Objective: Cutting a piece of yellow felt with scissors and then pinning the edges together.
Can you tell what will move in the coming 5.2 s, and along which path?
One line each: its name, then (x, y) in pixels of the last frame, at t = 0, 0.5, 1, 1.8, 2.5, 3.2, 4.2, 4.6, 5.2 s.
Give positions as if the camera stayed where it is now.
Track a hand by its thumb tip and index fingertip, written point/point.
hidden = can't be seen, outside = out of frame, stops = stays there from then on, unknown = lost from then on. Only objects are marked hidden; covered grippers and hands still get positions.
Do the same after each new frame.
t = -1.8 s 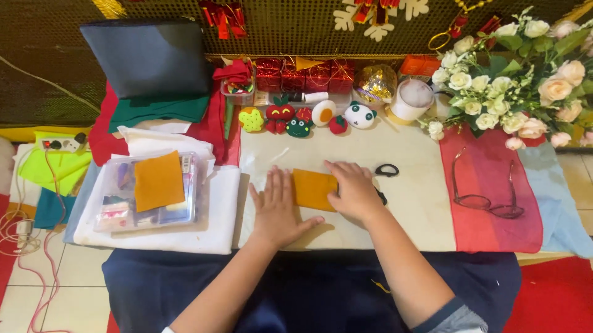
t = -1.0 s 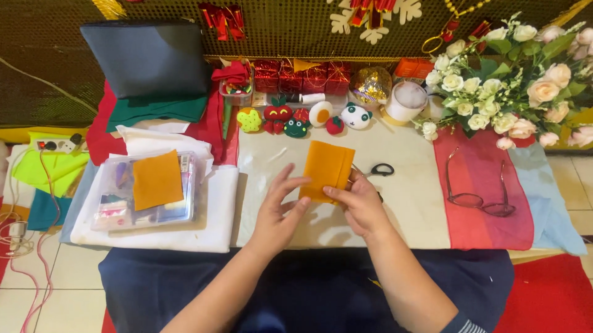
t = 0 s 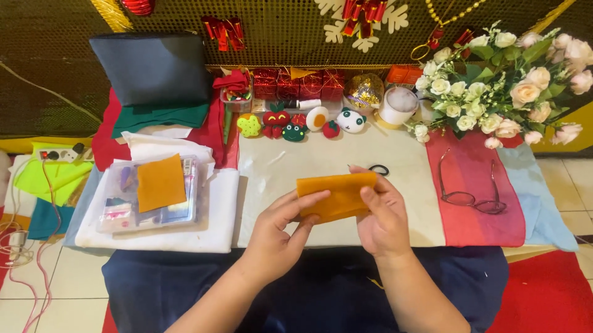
folded yellow felt piece: (337, 196) (330, 201) (317, 189) (340, 196) (338, 197) (323, 206) (319, 186) (316, 186) (317, 173)
left hand: (312, 217)/(328, 194) (316, 223)/(317, 178) (308, 206)/(313, 185) (305, 217)/(318, 207) (300, 207)/(313, 194) (290, 216)/(306, 200) (293, 192)/(297, 172) (305, 190)/(310, 176) (313, 200)/(306, 170)
right hand: (365, 189)/(354, 171) (356, 182)/(356, 183) (353, 181)/(353, 167) (384, 166)/(380, 165) (384, 170)/(380, 166) (357, 201)/(349, 175) (324, 194)/(346, 172) (317, 190)/(314, 180) (313, 197)/(310, 167)

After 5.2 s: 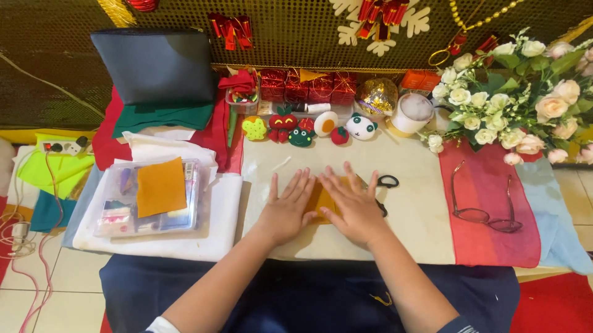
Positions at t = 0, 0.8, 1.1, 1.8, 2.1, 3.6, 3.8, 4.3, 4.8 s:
small clear plastic pin box: hidden hidden (162, 54) (149, 59) (125, 27) (335, 210) (335, 216) (313, 212) (309, 214)
black zippered pouch: (156, 68) (159, 63) (167, 73) (165, 80) (166, 77) (151, 82) stops
left hand: (320, 211)/(314, 179) (159, 72)/(154, 21) (173, 91)/(154, 65) (159, 96)/(140, 70) (151, 64)/(130, 38) (320, 228)/(319, 186) (322, 229)/(325, 190) (315, 222)/(320, 194) (309, 222)/(317, 195)
right hand: (320, 209)/(318, 176) (346, 231)/(347, 208) (351, 223)/(350, 207) (345, 226)/(345, 213) (345, 226)/(345, 211) (329, 228)/(343, 214) (331, 234)/(342, 182) (319, 229)/(322, 200) (318, 227)/(318, 197)

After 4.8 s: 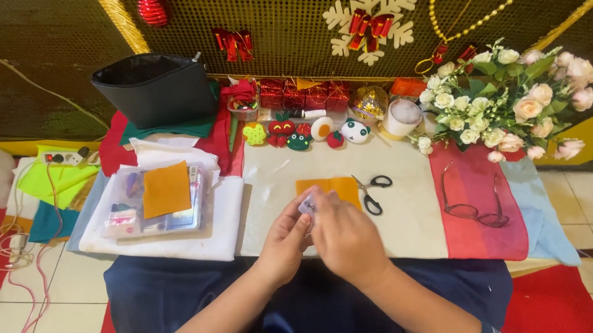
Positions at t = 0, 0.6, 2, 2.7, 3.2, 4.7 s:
small clear plastic pin box: (309, 206) (329, 236) (300, 203) (276, 184) stops
sewing pin: hidden hidden hidden (365, 203) (349, 203) (328, 178)
left hand: (309, 215)/(315, 191) (309, 247)/(318, 201) (296, 223)/(277, 195) (278, 204)/(262, 191) (317, 207)/(316, 190) (310, 199)/(291, 193)
right hand: (317, 216)/(316, 189) (370, 189)/(356, 190) (378, 184)/(372, 183) (368, 207)/(372, 200) (353, 208)/(357, 205) (345, 184)/(330, 177)

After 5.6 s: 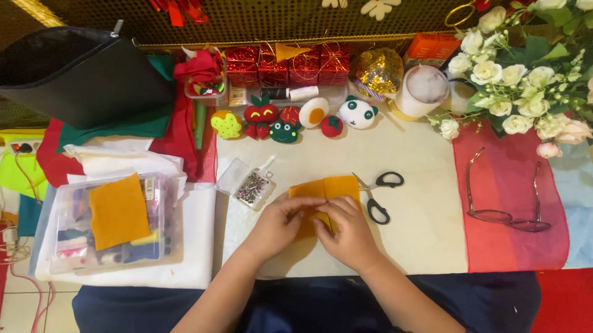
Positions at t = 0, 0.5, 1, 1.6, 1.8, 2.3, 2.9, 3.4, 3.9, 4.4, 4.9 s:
folded yellow felt piece: (324, 199) (304, 245) outside hidden hidden hidden hidden hidden hidden hidden hidden
sewing pin: (326, 202) (339, 218) outside outside outside outside outside outside outside outside outside
left hand: (303, 212)/(323, 199) (285, 246)/(314, 215) outside outside outside outside outside outside outside outside outside
right hand: (317, 218)/(315, 210) (362, 228)/(356, 226) outside outside outside outside outside outside outside outside outside

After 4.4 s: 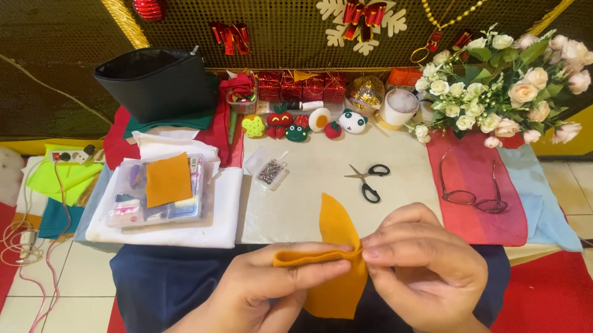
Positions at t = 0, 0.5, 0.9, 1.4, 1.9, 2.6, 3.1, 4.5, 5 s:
folded yellow felt piece: (335, 258) (334, 280) (334, 273) (337, 273) (328, 256) (321, 255) (313, 249) (315, 185) (315, 185)
sewing pin: (360, 247) (364, 259) (358, 248) (347, 243) (337, 239) (336, 249) hidden hidden hidden
left hand: (309, 275)/(346, 265) (310, 274)/(343, 269) (304, 272)/(340, 257) (302, 273)/(342, 260) (303, 262)/(325, 243) (312, 245)/(280, 220) (312, 258)/(285, 196) (260, 206)/(264, 185) (256, 199)/(260, 190)
right hand: (365, 258)/(368, 252) (383, 260)/(335, 246) (363, 249)/(353, 250) (359, 244)/(352, 250) (352, 239)/(349, 236) (347, 247)/(346, 244) (348, 241)/(348, 240) (267, 176)/(267, 171) (268, 174)/(267, 170)

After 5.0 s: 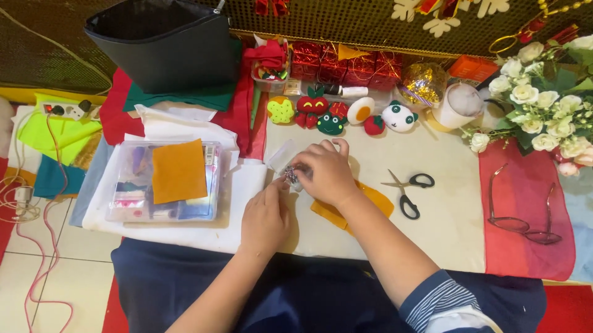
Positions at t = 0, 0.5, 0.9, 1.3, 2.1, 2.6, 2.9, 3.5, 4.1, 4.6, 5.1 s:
folded yellow felt piece: (359, 203) (359, 203) (359, 203) (359, 203) (368, 211) outside hidden hidden hidden hidden hidden
sewing pin: hidden hidden hidden (364, 200) (361, 184) hidden hidden hidden hidden hidden hidden
sewing pin: hidden hidden (324, 154) (387, 172) (387, 202) (469, 293) outside outside outside outside outside
left hand: (280, 202)/(284, 190) (280, 203)/(283, 190) (285, 202)/(286, 188) (341, 191)/(326, 169) (345, 192)/(342, 184) (424, 284)/(445, 249) outside/(491, 331) outside outside outside outside
right hand: (296, 173)/(295, 168) (289, 178)/(290, 176) (327, 155)/(326, 149) (390, 180)/(392, 167) (388, 209)/(386, 198) (499, 308)/(483, 295) outside outside outside outside outside

